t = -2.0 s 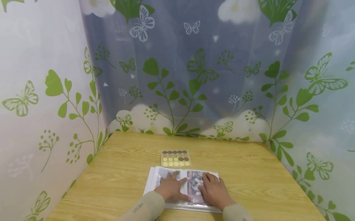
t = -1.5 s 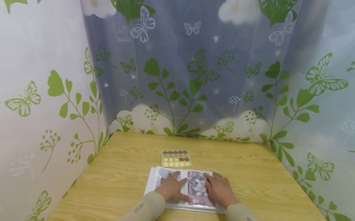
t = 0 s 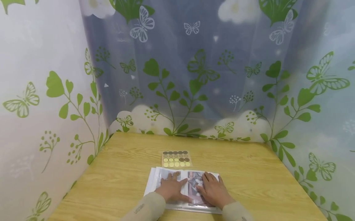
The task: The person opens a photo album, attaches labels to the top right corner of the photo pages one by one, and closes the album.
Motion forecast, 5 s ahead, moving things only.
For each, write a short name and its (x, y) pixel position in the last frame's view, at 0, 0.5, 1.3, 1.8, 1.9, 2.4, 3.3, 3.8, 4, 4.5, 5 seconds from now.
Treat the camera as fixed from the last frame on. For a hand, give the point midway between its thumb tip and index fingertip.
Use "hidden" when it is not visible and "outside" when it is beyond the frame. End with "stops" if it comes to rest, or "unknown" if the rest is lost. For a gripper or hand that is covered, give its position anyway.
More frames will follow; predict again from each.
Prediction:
right hand: (199, 177) (203, 177) (201, 173) (198, 174) (199, 174) (200, 176) (205, 176) (203, 176) (205, 177) (211, 177) (215, 176)

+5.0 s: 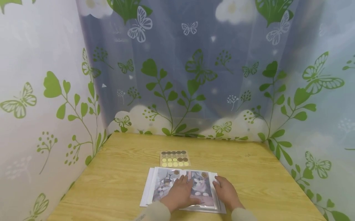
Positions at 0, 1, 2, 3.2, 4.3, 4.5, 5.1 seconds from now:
photo album page with cat pictures: (200, 188) (200, 188) (199, 189) (199, 188) (198, 184) (198, 182) (196, 179)
left hand: (196, 186) (199, 192) (196, 195) (191, 194) (196, 193) (194, 194) (195, 184)
right hand: (213, 175) (210, 181) stops

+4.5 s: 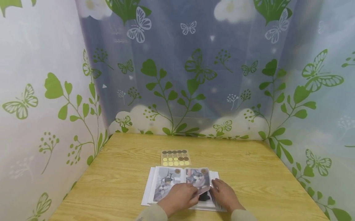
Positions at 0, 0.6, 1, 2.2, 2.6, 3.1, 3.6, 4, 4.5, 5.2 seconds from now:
photo album page with cat pictures: (198, 181) (197, 178) (196, 177) (187, 176) (177, 178) (170, 181) (169, 183) stops
left hand: (195, 192) (196, 182) (195, 181) (183, 178) (171, 177) (160, 184) (154, 189) (149, 184) (149, 171) (157, 156)
right hand: (210, 180) (210, 181) (210, 180) (208, 180) (208, 180) (208, 180) (208, 179) (208, 179) (209, 173) (196, 160)

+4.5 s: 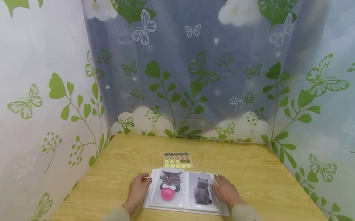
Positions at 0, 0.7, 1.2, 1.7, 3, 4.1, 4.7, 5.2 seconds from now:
sheet of round stickers: (177, 160) (177, 160) (177, 160) (178, 159) (181, 157) (186, 157) stops
left hand: (151, 173) (158, 158) (164, 159) (167, 163) (173, 158) (176, 157) (173, 154) (168, 150)
right hand: (211, 176) (198, 162) (193, 162) (192, 164) (190, 165) (197, 156) (199, 159) (198, 159)

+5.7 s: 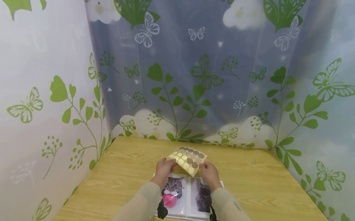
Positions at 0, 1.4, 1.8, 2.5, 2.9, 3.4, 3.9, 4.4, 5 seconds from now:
sheet of round stickers: (189, 160) (185, 162) (184, 163) stops
round brown sticker: (190, 161) (190, 161) (190, 161) (188, 168) (189, 170) stops
left hand: (171, 157) (180, 161) (181, 162) (183, 165) (184, 166) stops
right hand: (200, 164) (199, 165) (195, 162) (187, 166) stops

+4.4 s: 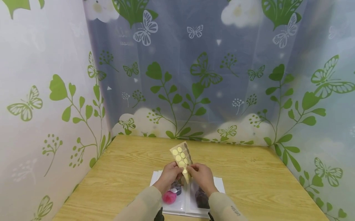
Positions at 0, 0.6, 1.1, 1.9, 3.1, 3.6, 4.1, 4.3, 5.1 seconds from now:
sheet of round stickers: (182, 158) (181, 159) (184, 158) (167, 158) (169, 161) stops
round brown sticker: (188, 167) (189, 167) (190, 167) (197, 168) (193, 170) (193, 170) (190, 171) (189, 170) (181, 174)
left hand: (184, 164) (185, 165) (181, 164) (166, 159) (168, 166) (172, 177) (168, 188) (168, 188) unknown
right hand: (188, 164) (188, 165) (190, 165) (196, 164) (194, 167) (192, 168) (190, 168) (189, 169) (181, 172)

